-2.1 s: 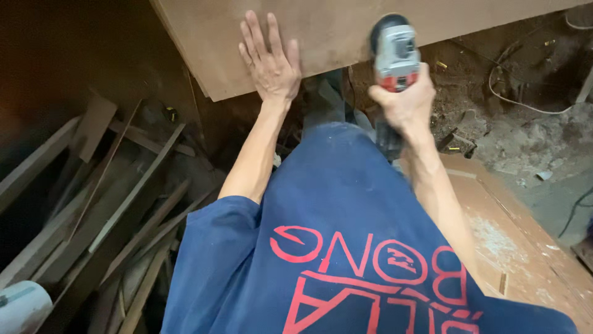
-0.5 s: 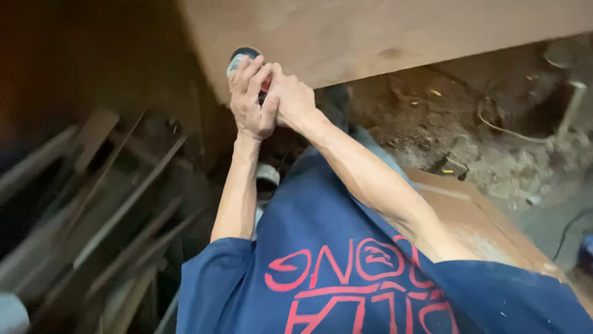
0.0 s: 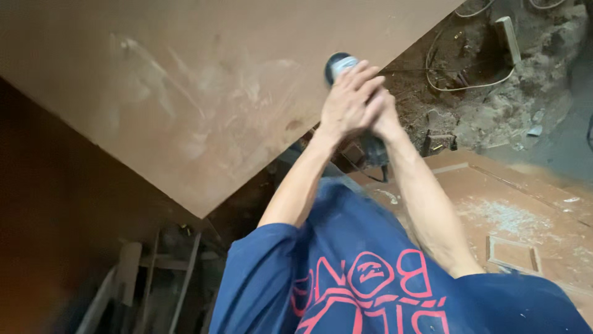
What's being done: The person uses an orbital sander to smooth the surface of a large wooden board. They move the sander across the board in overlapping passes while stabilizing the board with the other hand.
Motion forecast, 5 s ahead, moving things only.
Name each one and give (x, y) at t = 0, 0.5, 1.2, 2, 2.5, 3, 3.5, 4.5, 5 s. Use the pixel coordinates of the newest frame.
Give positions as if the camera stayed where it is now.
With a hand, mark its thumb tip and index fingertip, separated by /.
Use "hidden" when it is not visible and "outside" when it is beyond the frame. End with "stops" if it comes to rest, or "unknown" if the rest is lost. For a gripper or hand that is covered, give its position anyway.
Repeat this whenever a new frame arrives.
gray and red corded disc sander: (359, 104) (343, 104) (437, 19) (475, 40) (401, 60) outside (331, 64) (284, 94) (252, 121)
left hand: (377, 98)/(377, 76) (362, 97)/(360, 71) (352, 68)/(333, 46) (353, 68)/(333, 44) (345, 71)/(325, 49) (311, 77)/(280, 66) (280, 102)/(253, 107) (246, 148)/(227, 163) (245, 155)/(220, 196)
right hand: (353, 97)/(358, 83) (343, 104)/(349, 86) (418, 39)/(427, 18) (454, 54)/(465, 27) (399, 74)/(406, 40) outside (328, 84)/(332, 51) (283, 110)/(280, 81) (251, 138)/(242, 107)

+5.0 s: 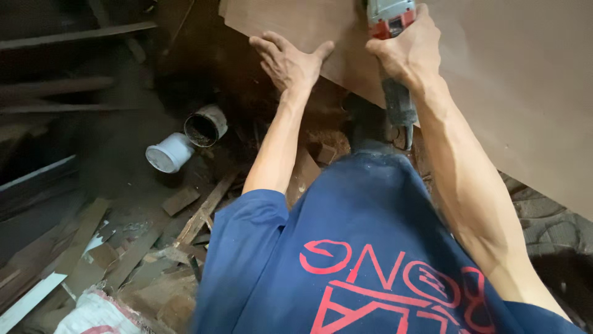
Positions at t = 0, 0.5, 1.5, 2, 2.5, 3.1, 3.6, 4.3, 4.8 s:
gray and red corded disc sander: (393, 35) (370, 35) (490, 116) outside outside outside outside outside outside
left hand: (328, 43)/(261, 31) (331, 42)/(261, 30) (491, 96)/(502, 65) outside outside outside outside outside outside
right hand: (372, 43)/(405, 14) (352, 48)/(395, 12) (479, 119)/(506, 112) outside outside outside (577, 180)/outside outside (587, 191)/outside

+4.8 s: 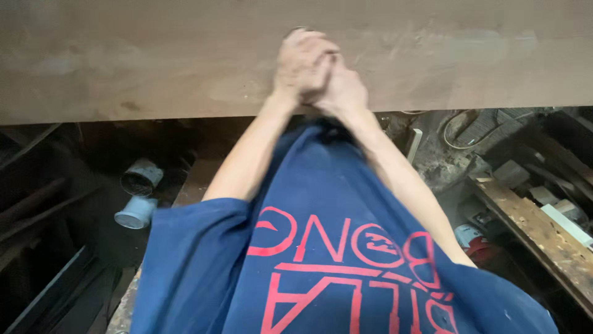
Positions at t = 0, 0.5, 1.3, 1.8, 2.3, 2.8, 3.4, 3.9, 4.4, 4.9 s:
gray and red corded disc sander: (319, 80) (338, 83) outside (500, 72) (482, 79) (592, 75) (580, 75) (561, 73) outside outside
left hand: (332, 60)/(336, 53) (352, 66)/(355, 59) outside (533, 53)/(540, 44) (477, 48)/(476, 21) (468, 65)/(462, 23) (468, 65)/(464, 22) (470, 62)/(464, 20) (471, 64)/(468, 21) (500, 73)/(512, 30)
right hand: (311, 95)/(337, 64) (324, 99)/(351, 67) outside (481, 89)/(503, 64) (473, 88)/(492, 73) (583, 71)/outside (563, 72)/(581, 59) (540, 73)/(552, 62) outside outside

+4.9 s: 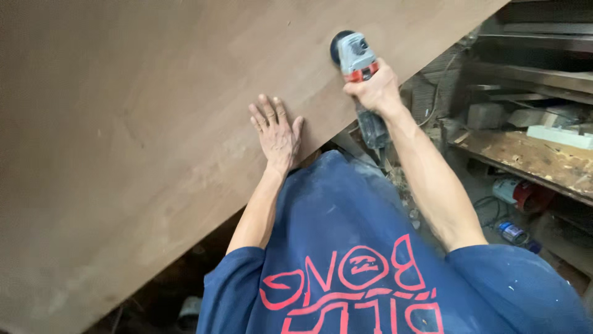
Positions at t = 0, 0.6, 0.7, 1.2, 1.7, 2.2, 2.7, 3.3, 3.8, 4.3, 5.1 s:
gray and red corded disc sander: (362, 77) outside outside outside outside (431, 21) (249, 172) (349, 103) (346, 105) (244, 183) (178, 147)
left hand: (302, 120)/(276, 98) (388, 51)/(363, 9) (395, 48)/(369, 3) (427, 13)/outside (438, 2)/outside (412, 22)/outside (263, 162)/(254, 151) (375, 94)/(367, 85) (374, 90)/(367, 81) (191, 192)/(165, 198) (168, 178)/(125, 192)
right hand: (347, 89)/(363, 71) outside outside outside outside (419, 26)/(424, 9) (261, 165)/(256, 155) (365, 88)/(358, 78) (343, 104)/(343, 84) (244, 196)/(246, 168) (177, 166)/(177, 144)

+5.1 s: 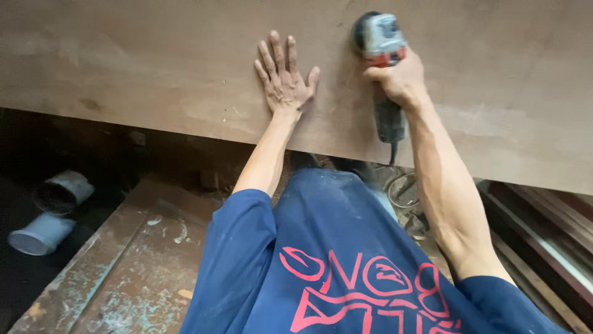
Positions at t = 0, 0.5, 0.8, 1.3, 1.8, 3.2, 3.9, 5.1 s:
gray and red corded disc sander: (387, 63) outside outside (364, 46) outside (339, 83) outside outside
left hand: (316, 70)/(288, 38) (317, 60)/(291, 28) (315, 57)/(289, 24) (302, 59)/(280, 34) (309, 55)/(277, 29) (233, 32)/outside (244, 5)/outside outside
right hand: (367, 76)/(379, 59) (387, 10)/outside (378, 5)/outside (355, 57)/(370, 32) (378, 7)/outside (317, 79)/(336, 75) outside outside

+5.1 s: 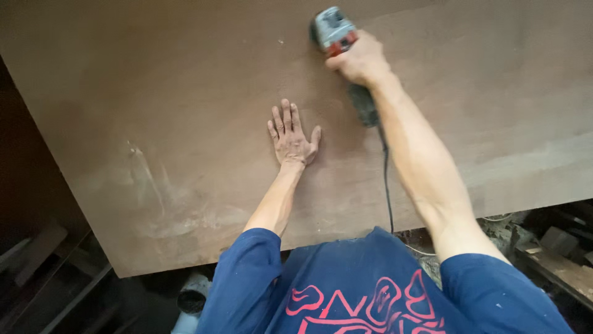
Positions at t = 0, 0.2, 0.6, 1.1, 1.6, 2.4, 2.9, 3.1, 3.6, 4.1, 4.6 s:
gray and red corded disc sander: (345, 51) (393, 44) (436, 59) (375, 86) (298, 39) outside outside outside (307, 68) outside (298, 11)
left hand: (318, 131)/(290, 105) (319, 131)/(291, 104) (319, 129)/(291, 103) (321, 129)/(290, 104) (299, 107)/(265, 90) (302, 88)/(268, 69) (299, 87)/(270, 70) (294, 86)/(262, 72) (281, 89)/(251, 80) (284, 89)/(254, 78) (279, 90)/(250, 81)
right hand: (329, 66)/(348, 47) (377, 56)/(393, 38) (415, 71)/(422, 60) (359, 95)/(368, 76) (286, 59)/(290, 41) outside outside outside (299, 82)/(309, 53) (277, 0)/outside (283, 38)/(287, 17)

